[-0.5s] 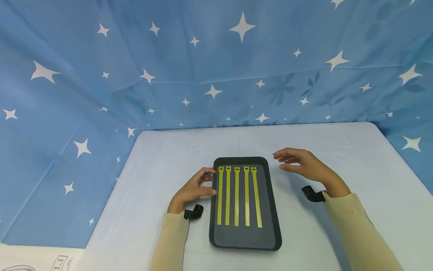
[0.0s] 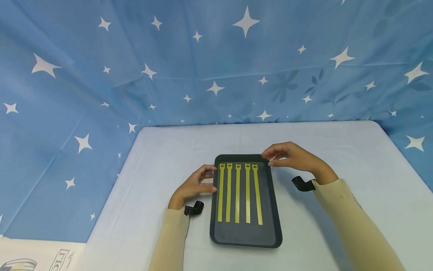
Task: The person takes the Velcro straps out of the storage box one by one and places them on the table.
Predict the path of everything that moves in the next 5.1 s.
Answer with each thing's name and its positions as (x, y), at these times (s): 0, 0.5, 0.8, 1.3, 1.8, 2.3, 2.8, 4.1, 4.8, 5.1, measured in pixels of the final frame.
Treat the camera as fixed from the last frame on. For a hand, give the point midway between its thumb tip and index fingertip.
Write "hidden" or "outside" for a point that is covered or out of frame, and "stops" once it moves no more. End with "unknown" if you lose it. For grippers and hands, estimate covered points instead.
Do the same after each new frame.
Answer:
yellow Velcro strap: (221, 192) (221, 192) (221, 192) (221, 192) (221, 192) (221, 192) (221, 192) (222, 175) (227, 157) (232, 151)
right hand: (271, 161) (258, 161) (250, 163) (238, 168) (230, 171) (225, 176) (224, 178) (226, 167) (235, 157) (241, 155)

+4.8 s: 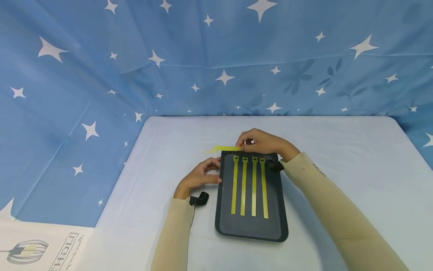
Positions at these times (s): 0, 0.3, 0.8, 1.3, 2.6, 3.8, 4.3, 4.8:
yellow Velcro strap: (234, 149) (240, 144) (257, 137) (279, 138) (292, 169) stops
right hand: (242, 149) (249, 148) (261, 143) (282, 144) (295, 172) (300, 160) (293, 158) (282, 159)

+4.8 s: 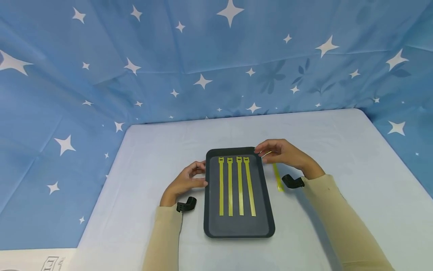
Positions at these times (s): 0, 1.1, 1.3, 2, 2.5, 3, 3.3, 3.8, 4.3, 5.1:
yellow Velcro strap: (221, 186) (221, 186) (221, 186) (221, 186) (221, 186) (221, 186) (221, 186) (221, 186) (219, 183) (215, 161)
right hand: (264, 156) (244, 157) (240, 159) (231, 164) (226, 169) (223, 173) (222, 174) (223, 175) (223, 174) (225, 163)

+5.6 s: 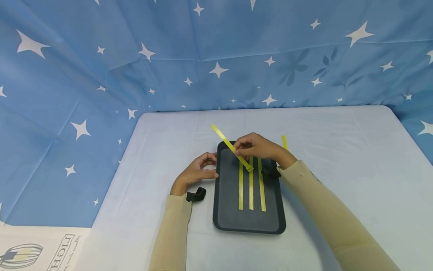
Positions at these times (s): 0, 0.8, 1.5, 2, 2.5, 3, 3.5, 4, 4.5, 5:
yellow Velcro strap: (233, 149) (247, 145) (261, 144) (273, 144) (284, 144) (294, 147) (300, 152) (302, 158) (302, 162) (302, 163)
right hand: (239, 154) (251, 145) (264, 142) (276, 142) (288, 143) (298, 146) (303, 151) (304, 157) (305, 161) (307, 160)

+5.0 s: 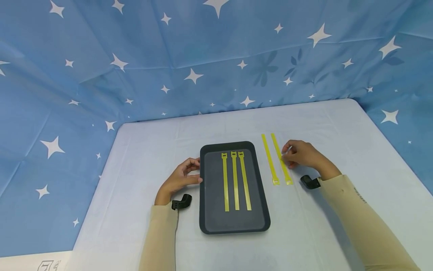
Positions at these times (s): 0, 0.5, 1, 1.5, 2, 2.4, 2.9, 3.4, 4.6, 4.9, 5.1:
right hand: (286, 156) (283, 146) (277, 145) (268, 147) (260, 152) (251, 155) (242, 159) (235, 162) (227, 170) stops

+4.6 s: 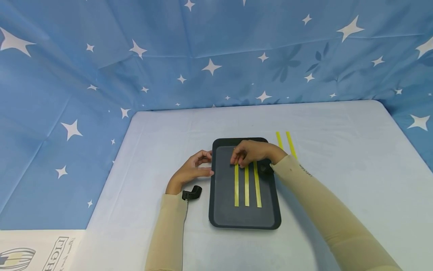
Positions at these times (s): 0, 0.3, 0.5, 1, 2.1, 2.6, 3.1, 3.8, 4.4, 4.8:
yellow Velcro strap: (236, 177) (236, 177) (236, 177) (236, 177) (235, 174) (230, 164) (235, 150) (248, 140) (269, 140) (283, 139)
right hand: (239, 165) (239, 166) (239, 167) (239, 167) (240, 167) (240, 159) (238, 152) (252, 147) (273, 145) (287, 142)

